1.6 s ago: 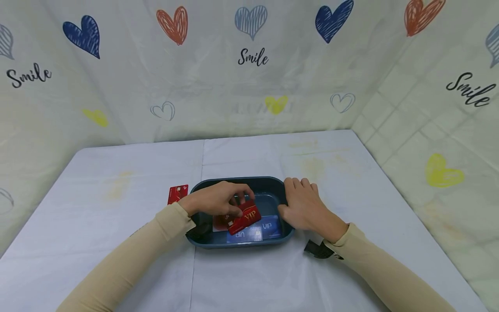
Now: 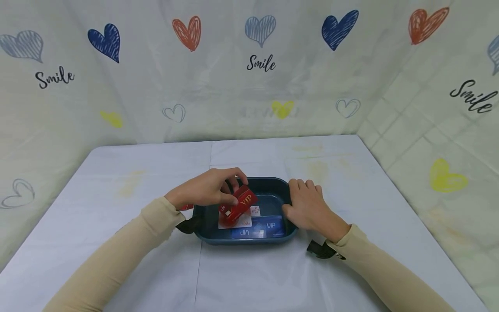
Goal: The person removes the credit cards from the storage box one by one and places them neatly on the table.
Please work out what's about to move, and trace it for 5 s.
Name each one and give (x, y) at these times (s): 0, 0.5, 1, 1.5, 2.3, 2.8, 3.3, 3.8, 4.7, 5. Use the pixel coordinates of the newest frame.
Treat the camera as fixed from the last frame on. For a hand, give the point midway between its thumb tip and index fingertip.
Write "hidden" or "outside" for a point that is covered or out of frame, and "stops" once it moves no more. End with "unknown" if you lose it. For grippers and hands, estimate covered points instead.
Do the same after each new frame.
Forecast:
red VIP card: (239, 205) (228, 199) (216, 193) (206, 188) (183, 180) (175, 180) (171, 181) (168, 182) (165, 187) (164, 189)
left hand: (249, 195) (237, 190) (224, 184) (210, 177) (186, 168) (176, 169) (172, 169) (169, 171) (167, 177) (166, 179)

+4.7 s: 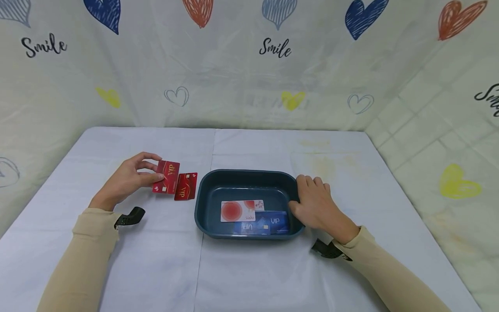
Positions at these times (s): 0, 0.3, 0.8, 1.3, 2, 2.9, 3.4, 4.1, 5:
red VIP card: (166, 177) (165, 179) (165, 181) (164, 183) (165, 184) (171, 188) stops
left hand: (168, 166) (168, 168) (168, 171) (168, 174) (169, 175) (166, 172) (170, 167) (184, 164) (207, 167)

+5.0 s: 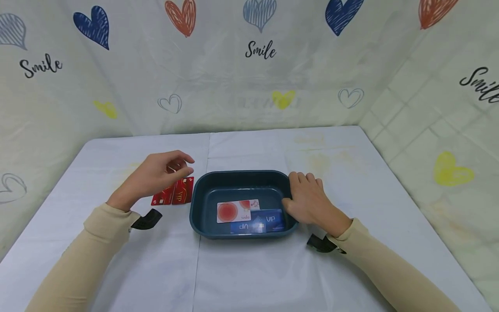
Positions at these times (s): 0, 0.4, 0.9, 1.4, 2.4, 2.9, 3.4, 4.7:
left hand: (197, 169) (208, 174) (224, 183) (236, 193) (246, 206) (247, 209) (246, 213) (245, 213)

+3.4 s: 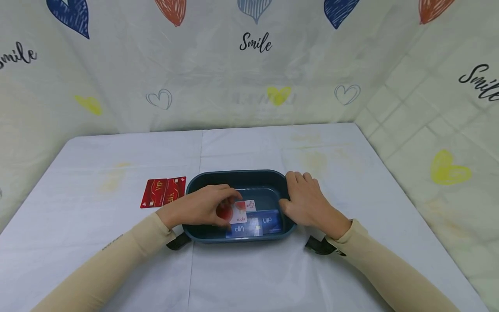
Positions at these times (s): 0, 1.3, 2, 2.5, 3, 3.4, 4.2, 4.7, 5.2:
white card with red circles: (231, 212) (231, 212) (230, 214) (229, 219) (228, 222) (229, 220) (232, 215) (233, 211) (234, 207)
left hand: (242, 215) (241, 214) (240, 215) (241, 214) (241, 214) (242, 210) (243, 205) (242, 200) (239, 197)

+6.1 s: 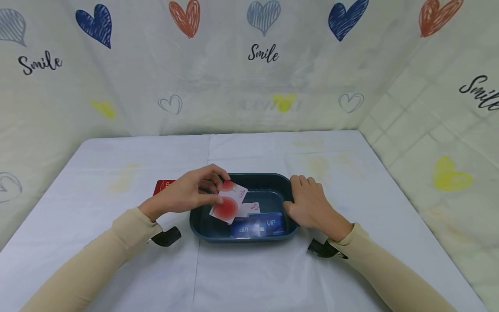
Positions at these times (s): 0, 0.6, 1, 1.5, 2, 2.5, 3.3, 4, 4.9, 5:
white card with red circles: (228, 202) (214, 198) (203, 192) (196, 187) (186, 184) (174, 183) (158, 182) (148, 183) (140, 190) (140, 190)
left hand: (231, 192) (218, 188) (205, 183) (196, 176) (187, 174) (174, 173) (157, 172) (149, 174) (142, 181) (142, 181)

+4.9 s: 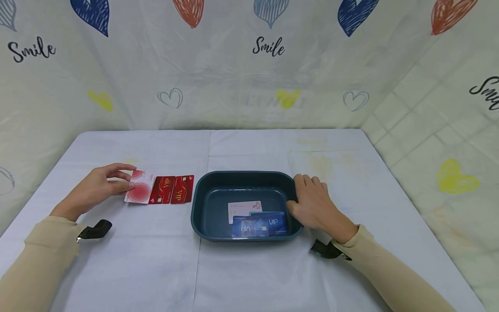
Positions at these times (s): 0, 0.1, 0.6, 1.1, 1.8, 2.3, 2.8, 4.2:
left hand: (141, 177) (141, 178) (143, 179) (143, 180) (140, 178) (138, 174) (144, 170) (173, 171)

